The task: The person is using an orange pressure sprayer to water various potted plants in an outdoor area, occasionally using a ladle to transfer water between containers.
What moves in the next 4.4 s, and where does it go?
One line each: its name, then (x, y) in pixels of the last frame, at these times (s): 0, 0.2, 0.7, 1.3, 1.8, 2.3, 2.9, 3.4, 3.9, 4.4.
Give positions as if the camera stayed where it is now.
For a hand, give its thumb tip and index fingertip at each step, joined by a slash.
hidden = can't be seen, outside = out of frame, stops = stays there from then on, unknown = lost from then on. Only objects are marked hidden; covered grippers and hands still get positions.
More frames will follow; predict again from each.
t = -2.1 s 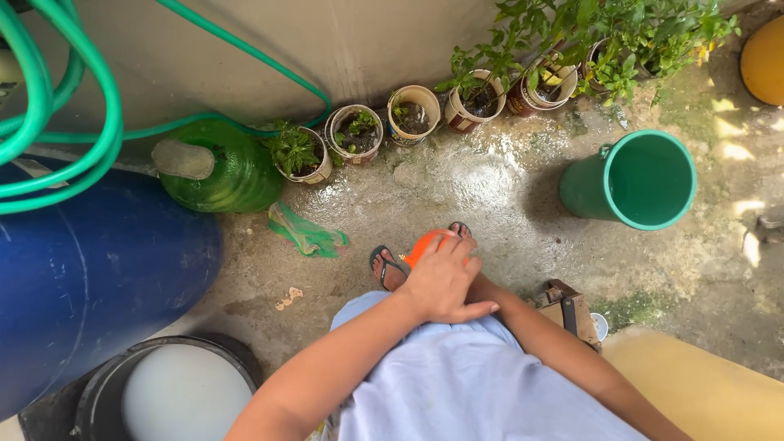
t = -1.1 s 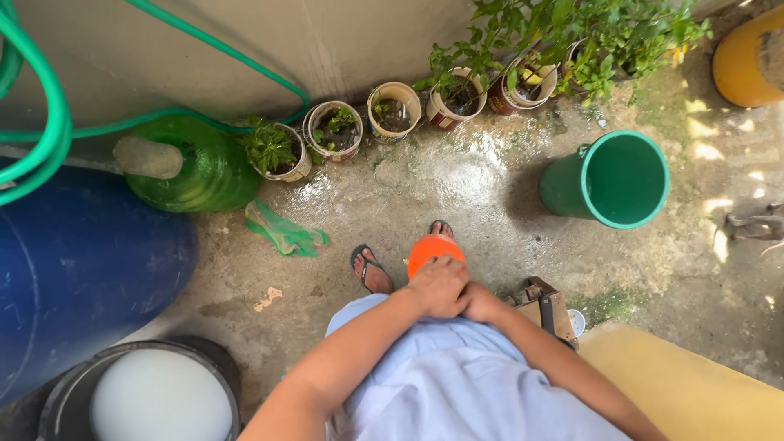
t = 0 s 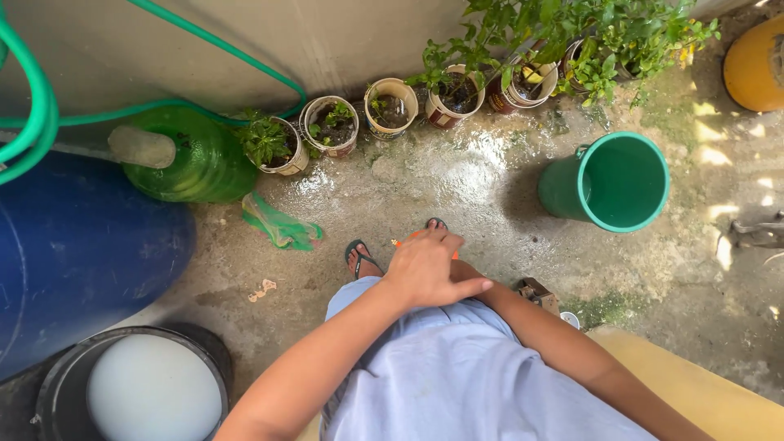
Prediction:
orange pressure sprayer: (432, 255) (440, 251) (446, 245) (427, 248) (432, 256) (430, 250) (429, 241) (429, 238) (428, 248) (416, 251)
left hand: (485, 287)/(458, 244) (479, 259)/(434, 241) (484, 238)/(441, 224) (452, 278)/(451, 262) (419, 287)/(437, 263) (460, 301)/(455, 246) (468, 287)/(436, 263) (438, 284)/(451, 247) (414, 267)/(433, 247) (454, 287)/(446, 258)
right hand: (433, 274)/(418, 255) (431, 281)/(421, 262) (436, 276)/(430, 264) (435, 288)/(430, 281) (439, 291)/(430, 274) (425, 287)/(417, 265) (426, 288)/(420, 278) (437, 277)/(432, 269) (440, 278)/(438, 269) (423, 262)/(424, 229)

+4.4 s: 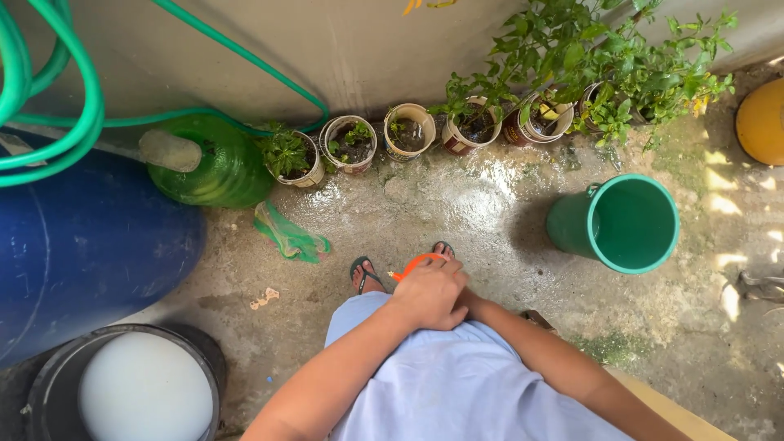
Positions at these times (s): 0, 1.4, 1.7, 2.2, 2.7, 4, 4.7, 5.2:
orange pressure sprayer: (426, 273) (446, 261) (444, 266) (453, 276) (437, 271) (447, 263) (433, 269) (452, 267)
left hand: (463, 313)/(458, 283) (436, 280)/(446, 268) (431, 270)/(438, 257) (490, 304)/(471, 249) (471, 327)/(451, 283) (450, 255)/(438, 231) (346, 288)/(336, 279) (332, 309)/(326, 310)
right hand: (430, 284)/(434, 252) (447, 297)/(448, 283) (442, 270)/(441, 279) (433, 282)/(422, 266) (425, 305)/(420, 294) (445, 263)/(446, 269) (428, 265)/(442, 282) (446, 262)/(459, 278)

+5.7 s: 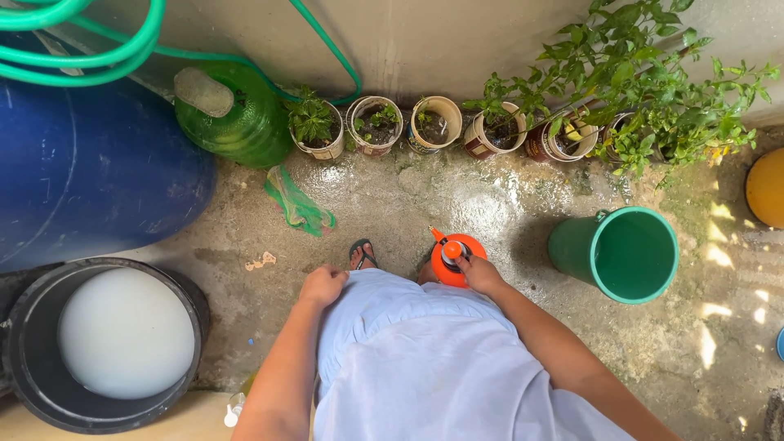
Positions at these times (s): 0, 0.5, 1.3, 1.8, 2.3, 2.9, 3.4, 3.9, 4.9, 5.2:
left hand: (346, 274)/(337, 273) (349, 287)/(338, 286) (352, 288)/(340, 285) (354, 287)/(342, 283) (354, 289)/(343, 287) stops

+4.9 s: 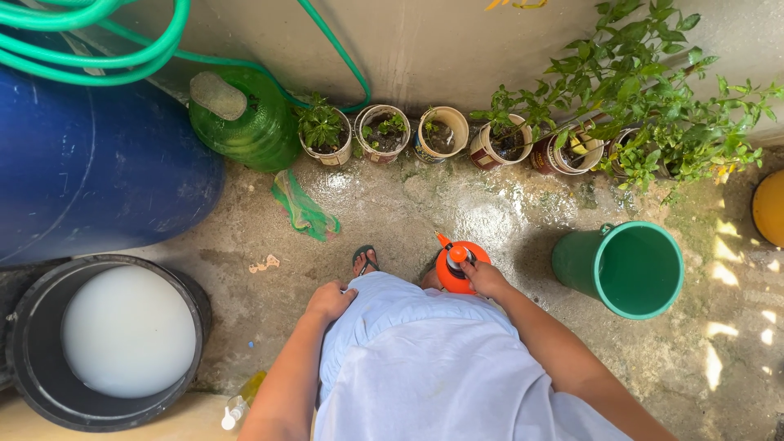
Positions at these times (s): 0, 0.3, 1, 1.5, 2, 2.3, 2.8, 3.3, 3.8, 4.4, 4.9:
orange pressure sprayer: (462, 265) (463, 264) (463, 262) (462, 263) (451, 255) stops
right hand: (460, 260)/(470, 277) (459, 258)/(469, 275) (461, 255)/(470, 272) (459, 256)/(469, 271) (449, 246)/(459, 265) (444, 248)/(458, 267) (444, 251)/(456, 264) (452, 245)/(463, 266) (442, 250)/(455, 269) (448, 250)/(460, 267) (451, 247)/(461, 267)

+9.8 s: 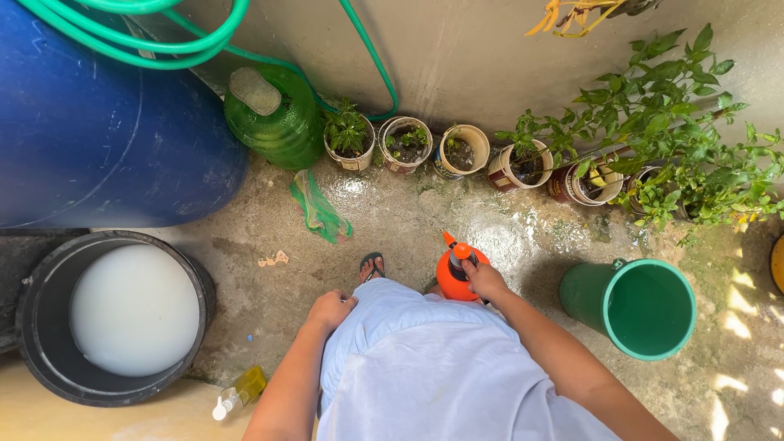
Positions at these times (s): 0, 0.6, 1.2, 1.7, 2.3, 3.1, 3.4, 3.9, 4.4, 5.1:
orange pressure sprayer: (463, 269) (463, 269) (463, 269) (463, 269) (459, 267) (461, 276) (456, 279) (455, 286) (455, 278) (455, 277)
left hand: (355, 300)/(346, 300) (355, 300)/(346, 300) (355, 300)/(346, 300) (356, 301)/(347, 300) (356, 300)/(347, 300) (350, 295)/(340, 295) (342, 291)/(333, 289) (337, 287)/(328, 284) (332, 288)/(324, 285) (331, 292)/(324, 290)
right hand: (462, 259)/(469, 279) (463, 259)/(469, 279) (462, 259)/(469, 279) (462, 259)/(469, 280) (459, 264)/(467, 281) (456, 272)/(464, 289) (448, 277)/(458, 292) (445, 284)/(455, 297) (448, 276)/(459, 290) (451, 275)/(460, 291)

